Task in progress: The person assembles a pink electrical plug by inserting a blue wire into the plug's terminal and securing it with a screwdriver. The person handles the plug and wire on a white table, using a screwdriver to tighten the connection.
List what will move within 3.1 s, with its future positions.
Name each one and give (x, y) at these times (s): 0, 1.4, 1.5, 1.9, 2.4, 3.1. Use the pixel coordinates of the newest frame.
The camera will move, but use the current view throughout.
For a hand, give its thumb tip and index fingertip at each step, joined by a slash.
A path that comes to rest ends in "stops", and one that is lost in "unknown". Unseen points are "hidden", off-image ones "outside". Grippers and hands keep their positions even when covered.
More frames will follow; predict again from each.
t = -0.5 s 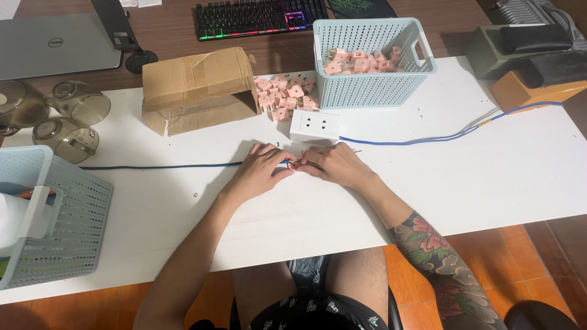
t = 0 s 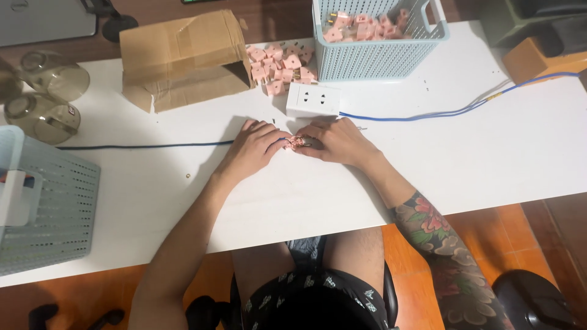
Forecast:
dark-handled screwdriver: (316, 141) (321, 140) (321, 142) (320, 136) (324, 114) (319, 112)
left hand: (287, 143)/(288, 138) (270, 141)/(273, 128) (271, 142)/(271, 127) (288, 146)/(289, 133) (301, 152)/(300, 139) (308, 152)/(305, 142)
right hand: (294, 152)/(302, 137) (304, 152)/(307, 136) (305, 152)/(308, 136) (311, 146)/(306, 130) (319, 117)/(313, 103) (316, 119)/(311, 98)

